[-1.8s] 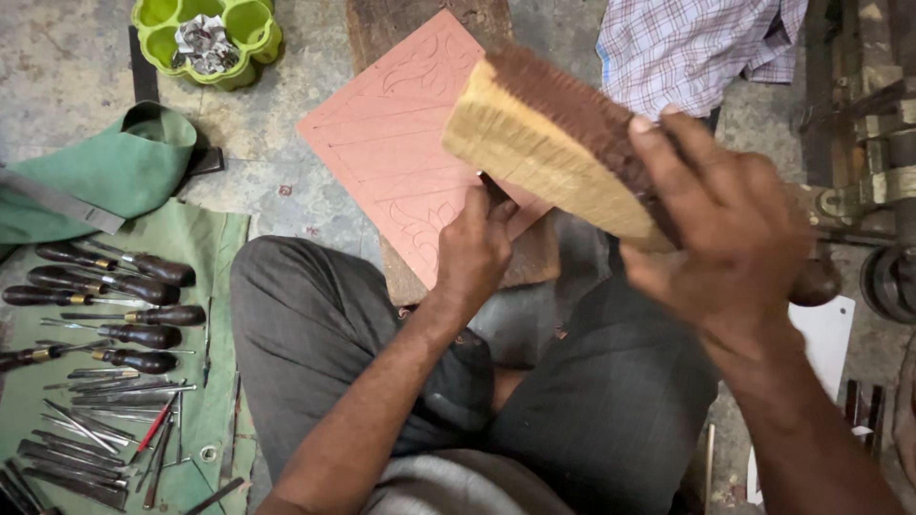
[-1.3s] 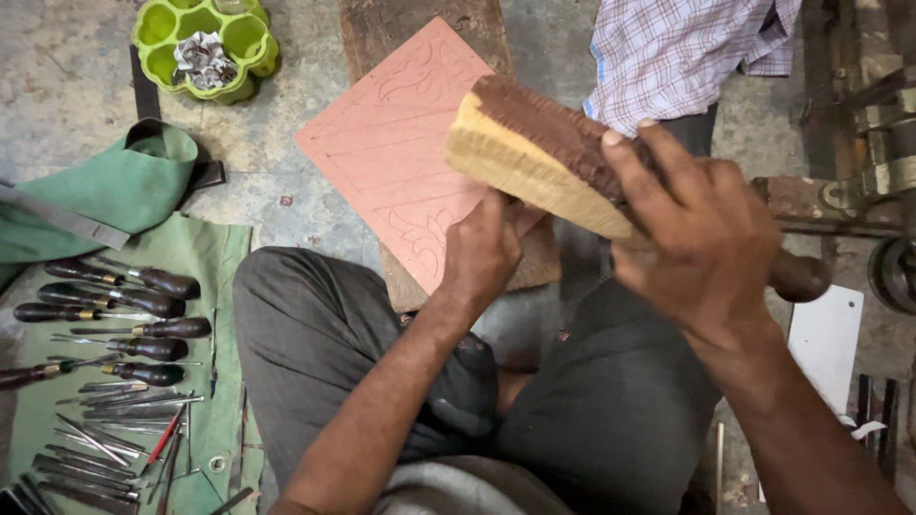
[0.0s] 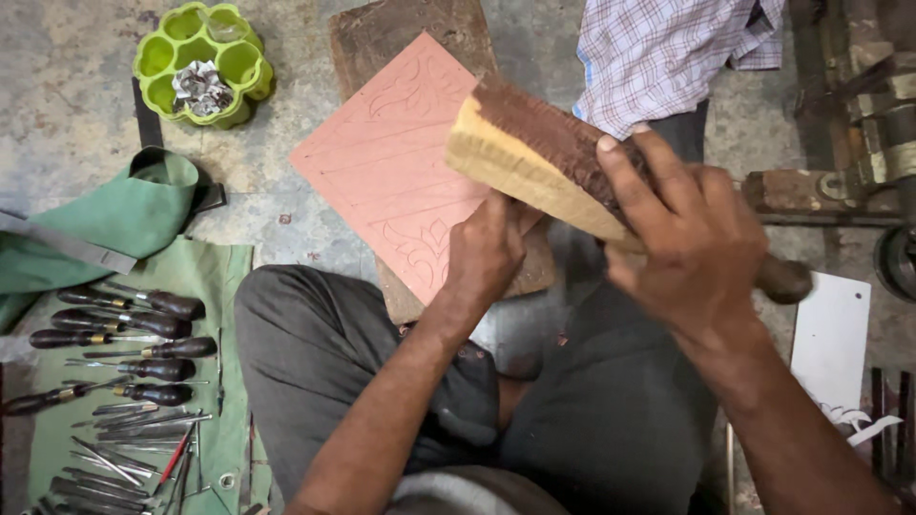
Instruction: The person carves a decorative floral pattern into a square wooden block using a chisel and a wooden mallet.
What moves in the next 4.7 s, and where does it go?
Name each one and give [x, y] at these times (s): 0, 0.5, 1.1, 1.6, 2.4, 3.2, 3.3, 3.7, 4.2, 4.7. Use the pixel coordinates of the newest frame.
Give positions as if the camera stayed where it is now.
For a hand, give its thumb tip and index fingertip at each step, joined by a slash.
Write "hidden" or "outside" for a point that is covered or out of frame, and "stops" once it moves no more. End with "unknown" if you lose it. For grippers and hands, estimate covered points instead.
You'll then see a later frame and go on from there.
two-tone wooden mallet: [580, 175] [626, 140] [606, 177] [751, 281] [750, 284] [708, 284] [705, 281] [740, 280] [686, 284] [689, 294]
flat steel chisel: [515, 209] [508, 185] [520, 195] [479, 262] hidden [518, 260] [526, 274] [532, 295] [461, 284] [391, 273]
left hand: [512, 208]/[507, 183] [517, 201]/[506, 196] [521, 204]/[517, 188] [473, 296]/[463, 275] [534, 326]/[530, 305] [517, 305]/[510, 265] [509, 307]/[501, 278] [519, 315]/[513, 284] [492, 350]/[484, 323] [420, 307]/[403, 290]
right hand: [618, 218]/[607, 146] [651, 200]/[721, 122] [640, 233]/[657, 154] [700, 339]/[745, 296] [706, 343]/[733, 300] [675, 382]/[671, 330] [672, 394]/[670, 332] [689, 336]/[719, 297] [664, 392]/[671, 333] [676, 394]/[681, 329]

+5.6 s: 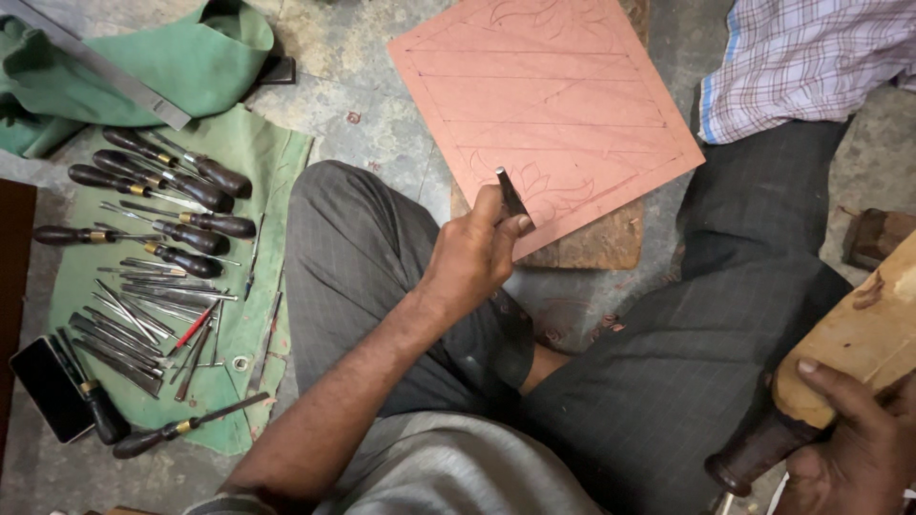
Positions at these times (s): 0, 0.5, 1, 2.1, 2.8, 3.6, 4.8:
two-tone wooden mallet: [852, 346] [850, 349] [841, 324] [662, 216] [643, 226] [695, 201] [713, 227]
flat steel chisel: [512, 197] [510, 198] [531, 210] hidden hidden hidden [550, 229]
left hand: [520, 222]/[500, 210] [521, 221]/[499, 212] [528, 228]/[522, 212] [530, 225]/[520, 221] [530, 236]/[527, 224] [533, 230]/[532, 220] [549, 228]/[549, 206]
right hand: [797, 454]/[809, 370] [794, 458]/[812, 368] [759, 358]/[833, 323] [692, 264]/[725, 201] [671, 243]/[680, 200] [691, 269]/[788, 217] [740, 265]/[816, 226]

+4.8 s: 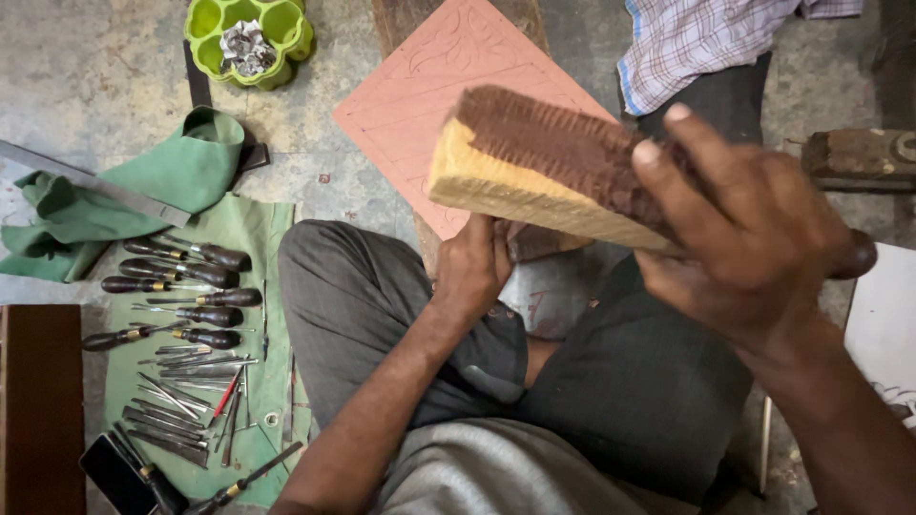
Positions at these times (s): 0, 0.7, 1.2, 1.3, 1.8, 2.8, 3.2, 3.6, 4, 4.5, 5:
two-tone wooden mallet: [590, 179] [595, 170] [600, 179] [607, 178] [592, 183] [634, 150] [600, 174] [621, 142] [628, 170] [616, 174] [600, 180]
flat steel chisel: [501, 227] [505, 221] [514, 216] [508, 214] [510, 211] [516, 203] [517, 203] [520, 203] [521, 203] hidden hidden
left hand: [500, 227]/[493, 208] [505, 222]/[497, 198] [511, 223]/[503, 198] [512, 218]/[502, 206] [520, 224]/[513, 212] [521, 215]/[514, 200] [528, 217]/[522, 199] [528, 213]/[522, 200] [532, 207]/[520, 195] [535, 214]/[530, 199] [535, 216]/[531, 202]
right hand: [632, 204]/[650, 152] [642, 208]/[659, 147] [657, 213]/[639, 158] [665, 212]/[659, 156] [635, 211]/[629, 166] [671, 205]/[727, 134] [640, 199]/[637, 158] [647, 202]/[710, 137] [666, 215]/[691, 154] [670, 211]/[654, 159] [640, 203]/[667, 154]

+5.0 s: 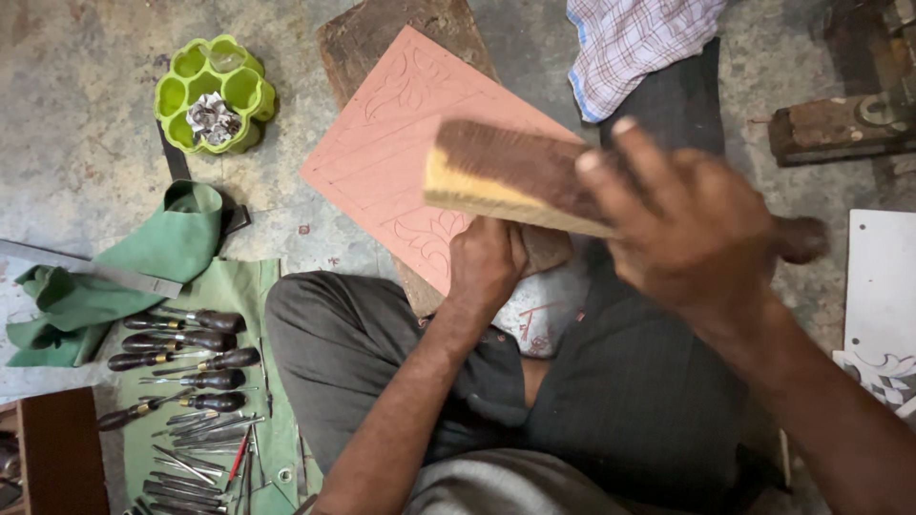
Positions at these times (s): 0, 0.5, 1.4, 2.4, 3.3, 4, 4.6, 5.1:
two-tone wooden mallet: [558, 183] [586, 134] [574, 166] [610, 164] [605, 129] [612, 146] [611, 175] [815, 261]
flat steel chisel: hidden hidden hidden [516, 201] hidden hidden hidden [435, 253]
left hand: [514, 223]/[507, 210] [515, 211]/[505, 197] [523, 215]/[516, 206] [527, 207]/[515, 197] [528, 205]/[517, 188] [530, 206]/[516, 179] [535, 214]/[527, 187] [455, 257]/[448, 243]
right hand: [604, 200]/[615, 151] [631, 193]/[682, 122] [641, 188]/[632, 137] [663, 202]/[669, 143] [654, 194]/[711, 118] [666, 195]/[697, 128] [657, 218]/[662, 145] [738, 349]/[805, 283]

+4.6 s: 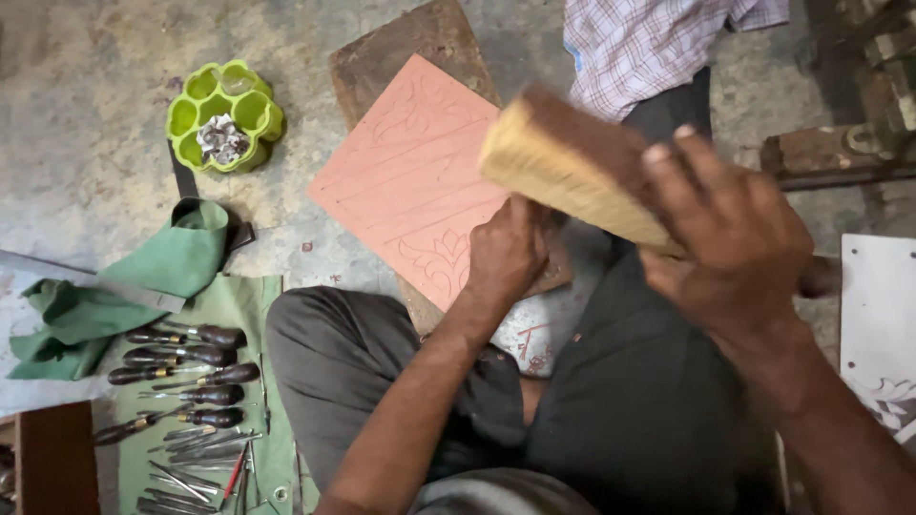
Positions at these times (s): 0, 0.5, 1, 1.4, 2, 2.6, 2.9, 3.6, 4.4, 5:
two-tone wooden mallet: [608, 179] [802, 263] [807, 274] [787, 264] [787, 260] [808, 278] [802, 276] [579, 165] [611, 141] [628, 162]
flat steel chisel: hidden [437, 256] [531, 273] [510, 254] [472, 219] [515, 194] [513, 198] hidden hidden hidden
left hand: [534, 220]/[526, 193] [457, 259]/[450, 246] [523, 307]/[512, 271] [523, 309]/[516, 294] [490, 227]/[474, 224] [528, 208]/[510, 196] [529, 212]/[512, 197] [533, 221]/[522, 204] [538, 224]/[524, 211] [532, 221]/[520, 202]
right hand: [653, 221]/[656, 150] [731, 348]/[793, 285] [741, 345]/[792, 300] [724, 329]/[771, 294] [719, 326]/[776, 281] [733, 345]/[795, 310] [723, 343]/[788, 301] [644, 188]/[617, 139] [637, 206]/[672, 120] [679, 211]/[693, 134]

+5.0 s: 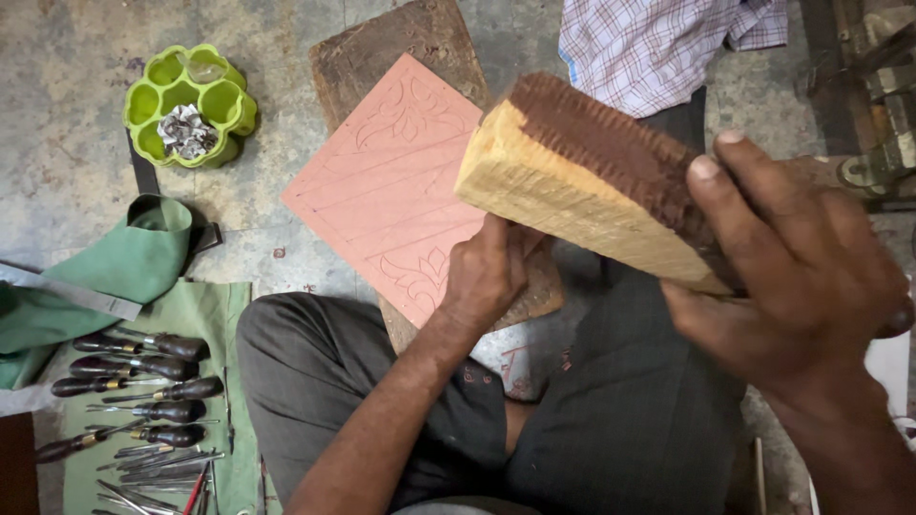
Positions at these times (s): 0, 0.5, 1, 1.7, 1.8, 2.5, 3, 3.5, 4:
two-tone wooden mallet: [630, 189] [650, 173] [761, 259] [782, 295] [776, 296] [806, 298] [814, 302] [786, 309] [816, 306]
flat steel chisel: hidden hidden [374, 191] [306, 166] [312, 174] [485, 325] [504, 358] [513, 327] [352, 214]
pink square board with floral pattern: [415, 192] [415, 192] [415, 192] [458, 166] [465, 165] [445, 184] [473, 181] [474, 164] [466, 162]
thick brown wooden support block: [432, 177] [432, 177] [432, 177] [432, 177] [432, 177] [432, 177] [473, 186] [471, 162] [450, 153]
left hand: [519, 234]/[507, 214] [554, 224]/[545, 215] [391, 202]/[374, 183] [314, 169]/[334, 173] [327, 180]/[346, 188] [464, 326]/[467, 298] [494, 355]/[498, 320] [497, 323]/[500, 300] [367, 225]/[363, 215]
right hand: [677, 241]/[703, 169] [671, 261]/[680, 180] [724, 350]/[755, 287] [743, 375]/[768, 294] [739, 372]/[766, 298] [755, 373]/[780, 300] [760, 370]/[778, 301] [741, 372]/[759, 318] [772, 373]/[789, 308]

